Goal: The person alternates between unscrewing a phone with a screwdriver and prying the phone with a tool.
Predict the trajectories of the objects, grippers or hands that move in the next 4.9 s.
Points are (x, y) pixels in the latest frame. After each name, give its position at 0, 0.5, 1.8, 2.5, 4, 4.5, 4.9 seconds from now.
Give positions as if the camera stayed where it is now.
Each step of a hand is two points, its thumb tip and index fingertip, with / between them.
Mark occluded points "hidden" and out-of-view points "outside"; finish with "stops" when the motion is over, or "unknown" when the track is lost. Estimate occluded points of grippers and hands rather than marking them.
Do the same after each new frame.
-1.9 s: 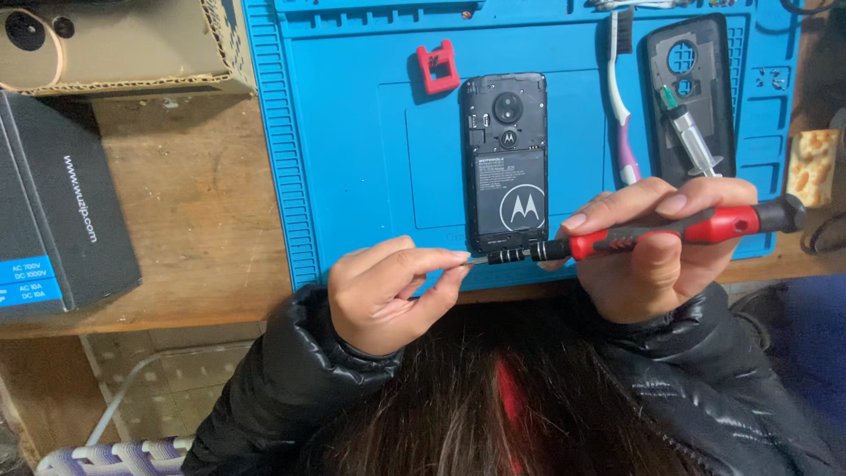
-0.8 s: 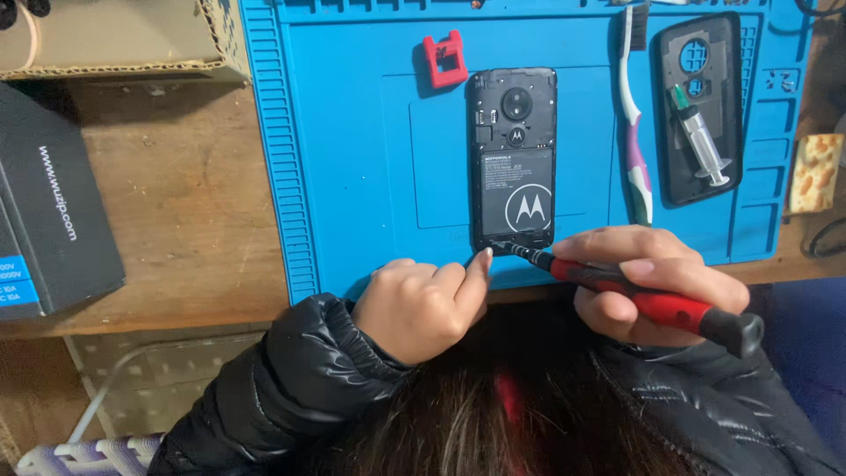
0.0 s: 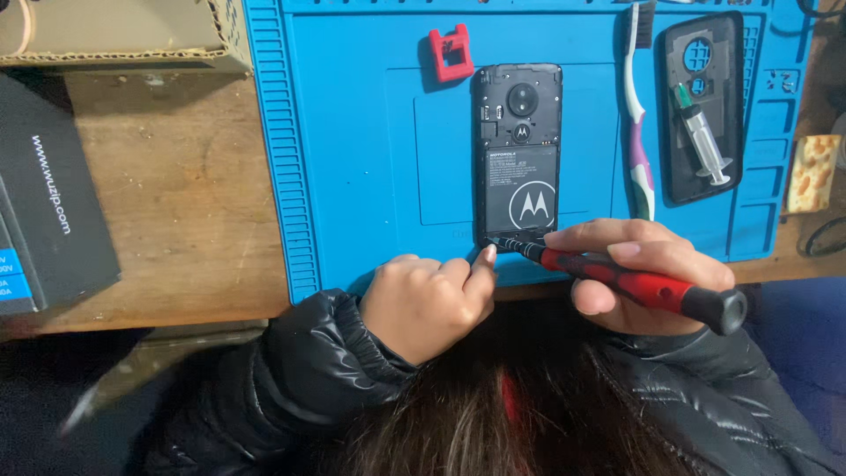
left hand: (485, 264)/(486, 259) (485, 268)/(490, 255) (702, 360)/(738, 334) (692, 350)/(726, 347) outside/(732, 379) (701, 391)/(739, 373) (683, 383)/(735, 378)
right hand: (581, 304)/(616, 252) (549, 303)/(590, 274) (595, 279)/(628, 265) (588, 278)/(578, 284) (590, 293)/(574, 219) (616, 298)/(636, 204) (592, 362)/(585, 255)

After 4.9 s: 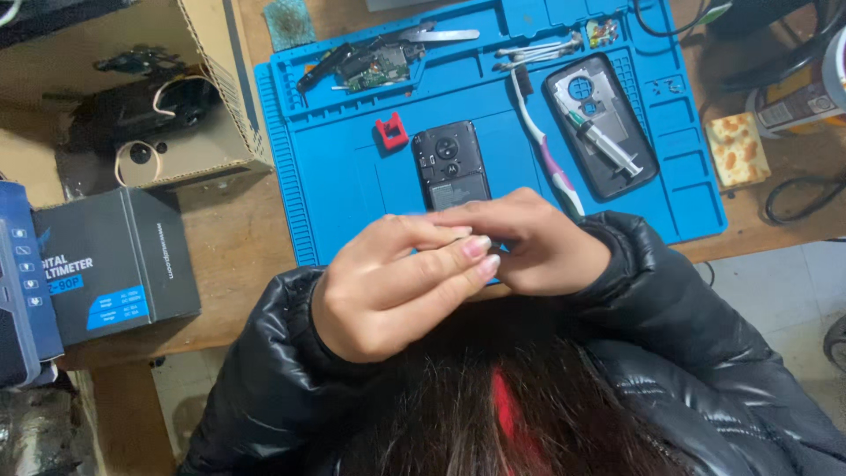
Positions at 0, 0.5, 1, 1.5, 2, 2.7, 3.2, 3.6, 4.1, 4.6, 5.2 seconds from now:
red and black screwdriver: hidden hidden hidden hidden (529, 202) (513, 186) stops
red magnetizer block: (391, 131) (391, 131) (391, 131) (391, 131) (391, 131) (439, 158) (472, 201) (474, 206) (477, 207) (480, 211) (474, 205)
left hand: (472, 271)/(485, 255) (444, 278)/(452, 262) (440, 274)/(446, 269) (453, 279)/(481, 261) (399, 166)/(377, 99) (450, 178)/(439, 128) (485, 218)/(483, 177) (482, 223)/(485, 180) (487, 224)/(486, 182) (488, 227)/(492, 187) (484, 228)/(483, 184)
right hand: (450, 286)/(432, 218) (429, 262)/(445, 240) (420, 250)/(444, 237) (446, 270)/(472, 227) (536, 237)/(535, 258) (534, 214)/(525, 225) (492, 196)/(484, 187) (489, 196)/(485, 191) (492, 196)/(486, 196) (489, 202)/(486, 202) (512, 197)/(512, 199)

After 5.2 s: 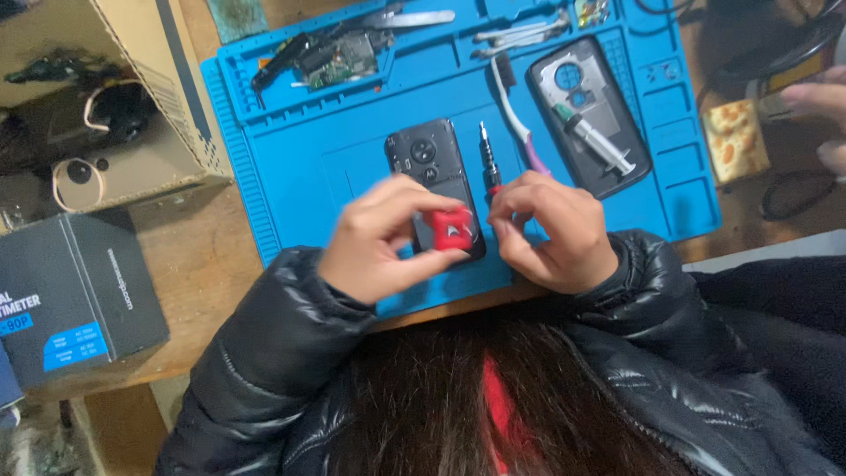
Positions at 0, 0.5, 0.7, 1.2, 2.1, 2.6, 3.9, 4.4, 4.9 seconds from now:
red and black screwdriver: (493, 189) (493, 189) (493, 189) (493, 189) (493, 189) (592, 270) (541, 300) (548, 296) (541, 289)
red magnetizer block: (451, 229) (358, 183) stops
left hand: (464, 251)/(461, 203) (364, 215)/(347, 154) (373, 205)/(362, 183) (455, 275)/(458, 272) (390, 243)/(389, 255) (408, 249)/(391, 249) (399, 272)/(389, 268) (410, 262)/(393, 269) (423, 266)/(411, 265)
right hand: (493, 216)/(493, 218) (506, 198)/(504, 195) (499, 210)/(495, 208) (463, 255)/(463, 259) (550, 232)/(502, 256) (639, 305)/(641, 245) (587, 340)/(604, 306) (593, 332)/(611, 299) (577, 320)/(596, 284)

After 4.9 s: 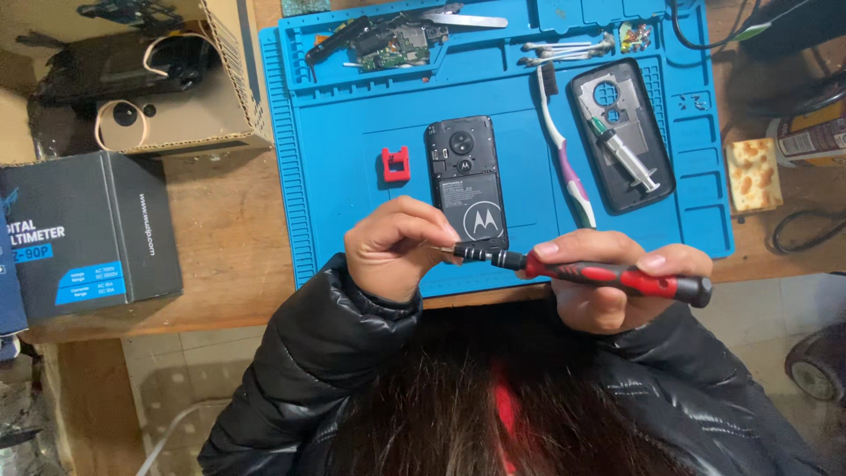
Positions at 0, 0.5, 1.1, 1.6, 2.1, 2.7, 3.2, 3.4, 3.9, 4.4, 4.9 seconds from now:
red and black screwdriver: (582, 272) (628, 266) (606, 255) (595, 236) (590, 232) hidden hidden hidden hidden hidden hidden
left hand: (462, 244)/(453, 240) (467, 250)/(477, 245) (494, 269)/(473, 261) (493, 268)/(477, 254) (493, 269)/(478, 254) (550, 245)/(592, 226) (582, 256)/(608, 230) (589, 254)/(621, 240) (572, 261)/(619, 247) (582, 269)/(624, 245) (587, 273)/(630, 267)
right hand: (618, 301)/(638, 271) (650, 285)/(683, 277) (598, 280)/(601, 287) (602, 267)/(635, 240) (568, 261)/(592, 232) (552, 215)/(552, 246) (542, 240)/(583, 222) (575, 255)/(537, 206) (564, 242)/(564, 220) (543, 251)/(578, 237) (571, 264)/(532, 235)

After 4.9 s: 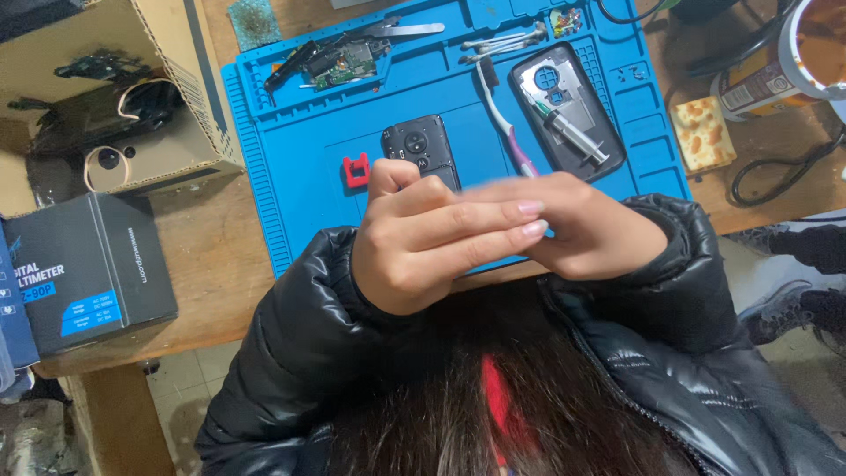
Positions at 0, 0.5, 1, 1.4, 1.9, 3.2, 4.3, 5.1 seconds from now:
red magnetizer block: (356, 171) (356, 171) (356, 171) (356, 171) (356, 171) (356, 171) (358, 173) (436, 218)
left hand: (491, 235)/(536, 226) (496, 236)/(540, 227) (502, 247)/(542, 223) (506, 250)/(539, 222) (481, 228)/(527, 216) (482, 217)/(532, 222) (360, 196)/(343, 158) (439, 232)/(432, 195)
right hand: (496, 235)/(459, 213) (486, 262)/(498, 243) (485, 266)/(496, 219) (493, 259)/(476, 182) (516, 224)/(486, 210) (508, 221)/(500, 223) (503, 198)/(501, 209) (442, 209)/(433, 202)

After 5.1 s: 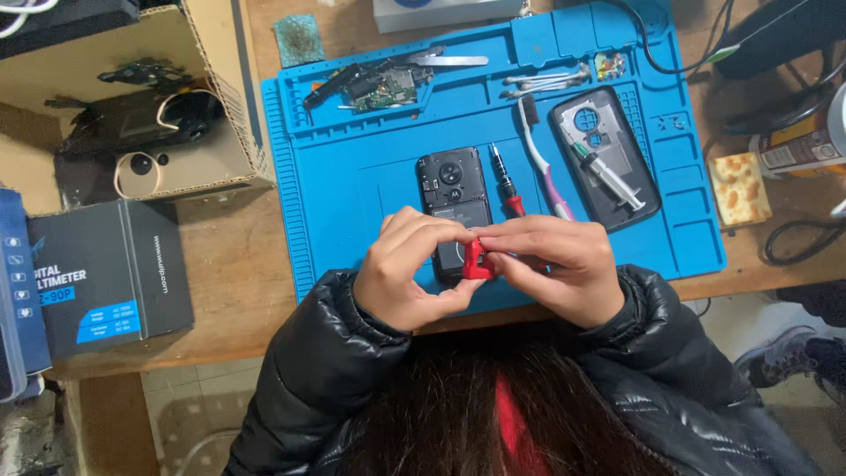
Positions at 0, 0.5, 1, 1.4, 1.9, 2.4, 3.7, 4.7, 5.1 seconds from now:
red and black screwdriver: (514, 204) (514, 204) (514, 204) (514, 204) (514, 204) (514, 204) (579, 257) stops
red magnetizer block: (476, 260) (477, 262) (435, 230) (394, 213) stops
left hand: (477, 274)/(475, 238) (482, 277)/(479, 240) (440, 244)/(430, 213) (403, 243)/(382, 191) (477, 268)/(493, 262) (457, 272)/(487, 270) (448, 261)/(438, 258) stops
right hand: (486, 254)/(478, 247) (483, 248)/(478, 248) (519, 218)/(513, 219) (522, 208)/(519, 214) (496, 261)/(493, 264) (545, 243)/(502, 247) (638, 266)/(632, 237) stops

